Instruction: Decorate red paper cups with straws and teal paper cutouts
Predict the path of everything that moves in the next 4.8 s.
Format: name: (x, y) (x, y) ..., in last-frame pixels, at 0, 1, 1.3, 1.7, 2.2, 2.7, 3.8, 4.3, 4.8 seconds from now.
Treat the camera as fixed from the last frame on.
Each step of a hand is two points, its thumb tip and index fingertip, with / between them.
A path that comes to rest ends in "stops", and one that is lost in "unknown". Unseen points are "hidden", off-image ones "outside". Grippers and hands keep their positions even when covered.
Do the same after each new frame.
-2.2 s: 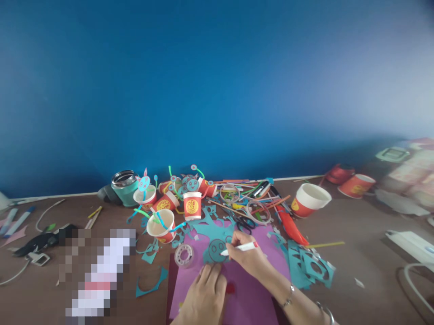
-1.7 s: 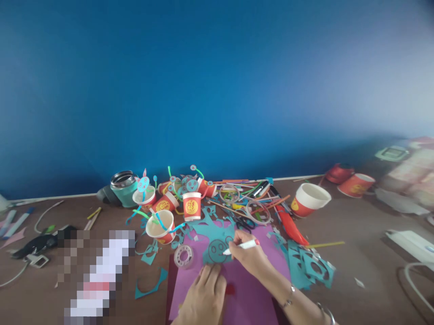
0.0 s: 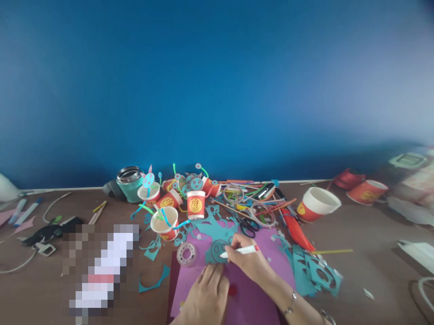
white marker with red end: (240, 251) (243, 249) (242, 251) (242, 251) (243, 249) (242, 250) (242, 249) (242, 249) (248, 244)
right hand: (229, 249)/(235, 255) (231, 245)/(238, 252) (231, 247)/(236, 255) (232, 249)/(238, 254) (232, 245)/(238, 252) (232, 247)/(237, 254) (231, 245)/(237, 252) (231, 244)/(237, 251) (233, 235)/(241, 244)

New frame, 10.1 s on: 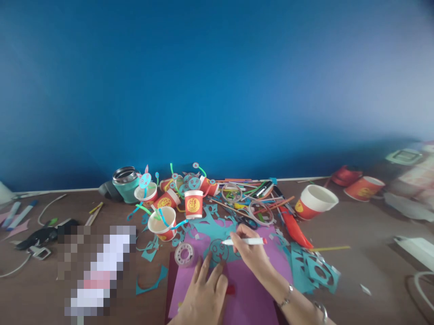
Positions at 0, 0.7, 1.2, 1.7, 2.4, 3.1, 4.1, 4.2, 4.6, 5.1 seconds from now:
white marker with red end: (244, 241) (234, 246) (235, 245) (235, 246) (234, 246) (237, 242) (234, 246) (234, 246) (244, 236) (251, 234)
right hand: (230, 236)/(237, 245) (223, 241)/(229, 249) (224, 241)/(231, 248) (224, 242)/(231, 249) (223, 242)/(230, 249) (225, 238)/(231, 246) (223, 243)/(230, 249) (223, 243)/(230, 249) (232, 227)/(239, 239) (240, 223)/(246, 236)

